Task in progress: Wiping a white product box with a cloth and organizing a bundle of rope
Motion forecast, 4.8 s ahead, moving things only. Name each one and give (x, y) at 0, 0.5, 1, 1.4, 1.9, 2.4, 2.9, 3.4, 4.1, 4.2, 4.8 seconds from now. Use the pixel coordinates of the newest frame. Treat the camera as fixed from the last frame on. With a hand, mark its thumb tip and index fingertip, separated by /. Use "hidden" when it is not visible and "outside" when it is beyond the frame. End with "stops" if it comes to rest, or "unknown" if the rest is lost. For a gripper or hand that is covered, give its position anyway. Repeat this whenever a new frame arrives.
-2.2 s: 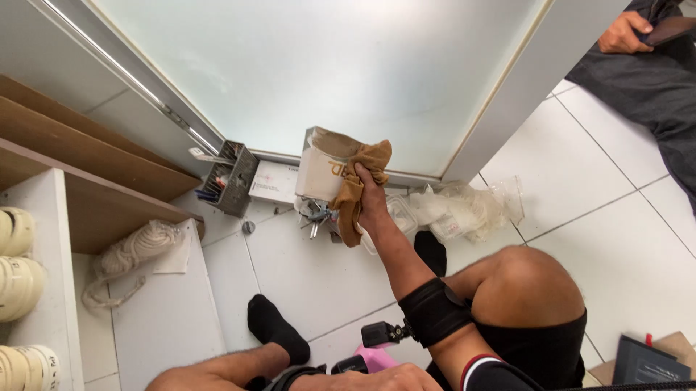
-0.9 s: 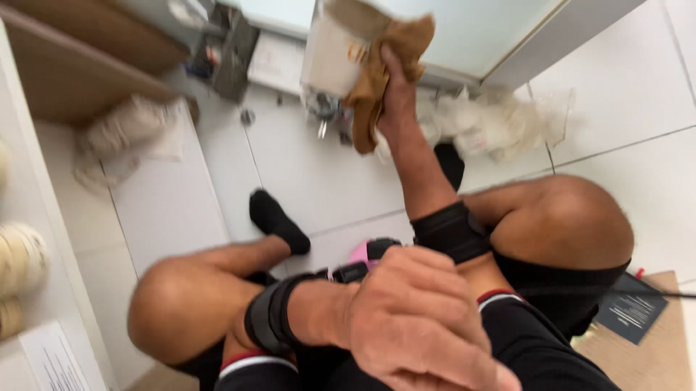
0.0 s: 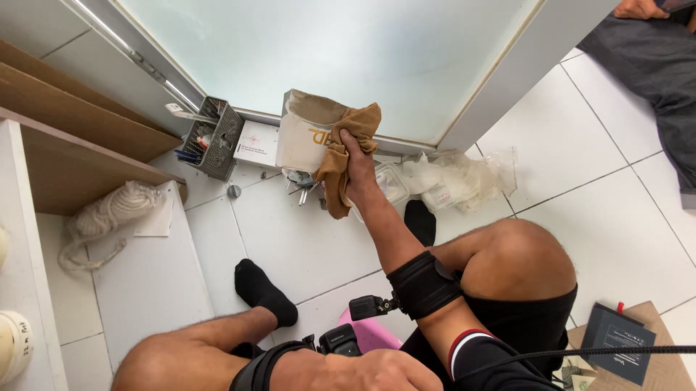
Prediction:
white product box with gold lettering: (311, 134) (331, 115) (317, 129) (322, 124) (309, 138) (315, 137) (309, 129) (309, 125) (320, 125) (317, 129) (311, 149)
brown cloth: (346, 152) (368, 134) (355, 140) (358, 138) (348, 151) (350, 149) (345, 150) (347, 147) (357, 141) (355, 144) (347, 158)
left hand: outside/(398, 386) outside outside/(443, 383) outside/(420, 386) outside outside outside/(406, 381) outside outside outside outside
right hand: (345, 131)/(338, 127) (371, 115)/(360, 107) (357, 118)/(349, 111) (375, 101)/(363, 100) (357, 120)/(346, 118) (365, 114)/(352, 114) (346, 131)/(339, 127) (346, 127)/(339, 122) (360, 122)/(353, 116) (358, 125)/(352, 119) (360, 124)/(349, 124)

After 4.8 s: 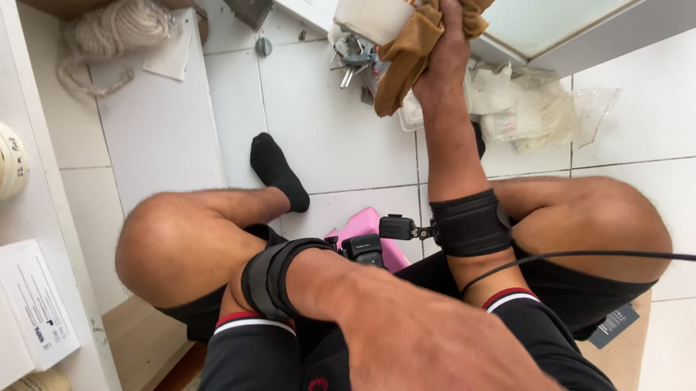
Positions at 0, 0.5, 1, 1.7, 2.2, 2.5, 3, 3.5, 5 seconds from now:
white product box with gold lettering: (372, 17) outside outside (383, 7) outside outside (366, 3) (399, 23) (395, 12)
brown cloth: (415, 46) (424, 32) (428, 24) (446, 3) outside (395, 14) outside outside outside
left hand: outside/(494, 383) outside (445, 369)/(466, 313) (383, 36)/outside (366, 31)/outside (347, 23)/outside (365, 41)/outside (372, 61)/outside (348, 12)/(360, 12)
right hand: outside outside outside outside outside (369, 25)/outside outside outside outside

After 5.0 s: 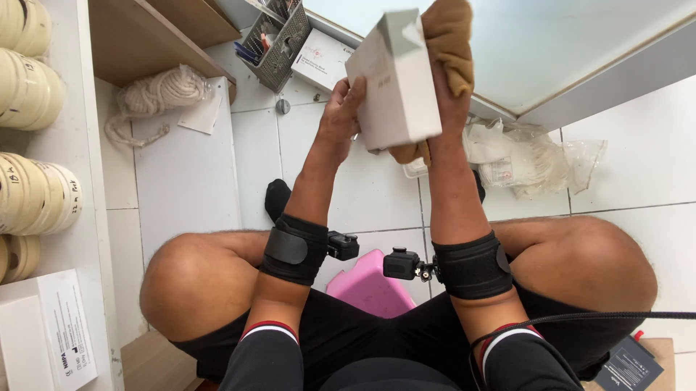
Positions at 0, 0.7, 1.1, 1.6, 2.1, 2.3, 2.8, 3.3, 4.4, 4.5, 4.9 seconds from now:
white product box with gold lettering: (394, 81) (376, 91) (374, 93) (354, 85) (363, 61) (325, 83) (338, 63) (319, 63) (384, 79) (368, 94) (376, 68)
brown cloth: (448, 52) (439, 44) (437, 60) (448, 64) (345, 91) (327, 77) (347, 92) (369, 82) (427, 65) (389, 58) (429, 48)
left hand: (356, 80)/(365, 80) (355, 72)/(346, 67) (351, 75)/(343, 64) (332, 76)/(315, 81) (338, 83)/(343, 85) (327, 78)/(333, 71) (328, 60)/(328, 52) (338, 59)/(319, 48) (389, 103)/(361, 60) (385, 105)/(356, 65) (385, 102)/(355, 66)
right hand: (439, 57)/(433, 47) (459, 54)/(438, 38) (444, 46)/(435, 30) (488, 43)/(483, 25) (348, 104)/(357, 79) (337, 98)/(339, 71) (348, 79)/(353, 53) (369, 76)/(384, 57) (410, 36)/(418, 22) (384, 57)/(395, 39) (418, 28)/(437, 7)

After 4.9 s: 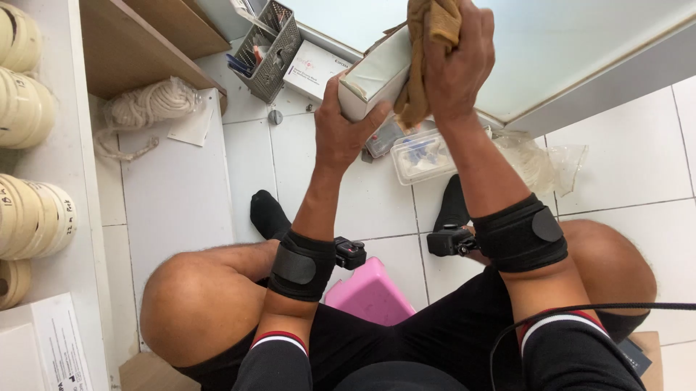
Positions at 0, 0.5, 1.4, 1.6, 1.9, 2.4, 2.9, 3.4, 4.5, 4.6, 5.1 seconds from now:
white product box with gold lettering: (376, 74) (343, 71) (326, 63) (367, 57) (355, 103) (354, 100) (362, 113) (318, 83) (304, 65) (321, 73) (308, 62)
brown cloth: (428, 52) (387, 57) (383, 51) (428, 42) (398, 49) (393, 38) (391, 38) (343, 85) (342, 85) (385, 64) (370, 47)
left hand: (386, 106)/(355, 72) (353, 86)/(325, 63) (323, 98)/(305, 71) (329, 105)/(338, 71) (335, 99)/(342, 73) (343, 108)/(337, 76) (337, 104)/(339, 92) (309, 94)/(317, 75) (294, 89)/(277, 50) (296, 93)/(283, 47) (302, 78)/(277, 48)
right hand: (417, 33)/(435, 13) (371, 73)/(392, 54) (369, 49)/(396, 14) (408, 26)/(423, 2) (379, 56)/(400, 32) (387, 54)/(407, 30) (425, 18)/outside (327, 117)/(340, 84) (341, 96)/(347, 87) (379, 67)/(386, 67) (390, 51)/(412, 10)

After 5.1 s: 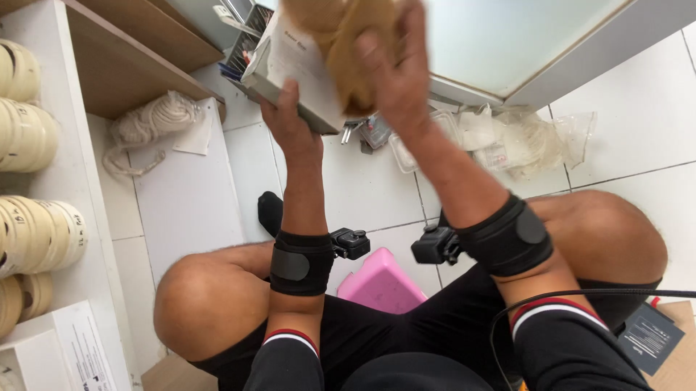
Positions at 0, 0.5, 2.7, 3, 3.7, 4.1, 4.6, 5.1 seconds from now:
white product box with gold lettering: (294, 67) (318, 70) (371, 47) (365, 49) (340, 56) (322, 57) (298, 93) (317, 79)
brown cloth: (346, 46) (315, 76) (418, 47) (408, 41) (373, 74) (407, 43) (301, 71) (357, 42)
left hand: (288, 84)/(264, 58) (302, 95)/(291, 68) (369, 78)/(351, 12) (343, 56)/(350, 16) (359, 56)/(359, 24) (320, 88)/(308, 38) (312, 101)/(311, 61) (309, 106)/(309, 51)
right hand: (364, 48)/(384, 3) (327, 89)/(336, 53) (407, 35)/(414, 1) (392, 33)/(401, 2) (362, 72)/(358, 41) (406, 46)/(423, 12) (332, 82)/(317, 62) (370, 59)/(364, 31)

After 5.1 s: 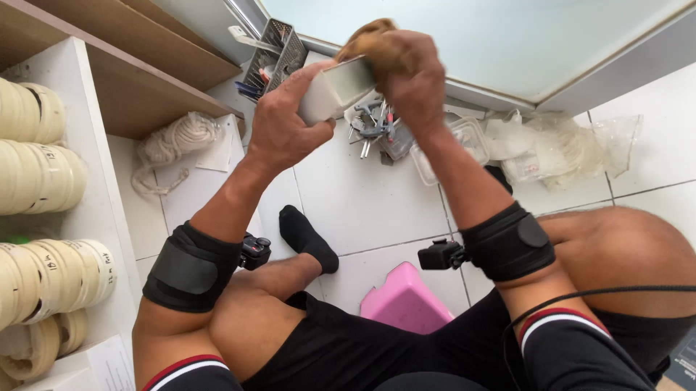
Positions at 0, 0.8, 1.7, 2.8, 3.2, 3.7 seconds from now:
white product box with gold lettering: (337, 89) (313, 64) (315, 117) (237, 86) (308, 107) (295, 99)
brown cloth: (375, 49) (375, 57) (358, 50) (342, 84) (401, 51) (336, 94)
left hand: (329, 117)/(328, 62) (339, 100)/(244, 33) (289, 117)/(308, 37) (150, 92)/(218, 18) (242, 117)/(305, 40) (246, 99)/(289, 34)
right hand: (388, 65)/(382, 37) (339, 91)/(375, 34) (360, 71)/(367, 34) (343, 109)/(347, 88) (392, 51)/(408, 37) (337, 108)/(337, 89)

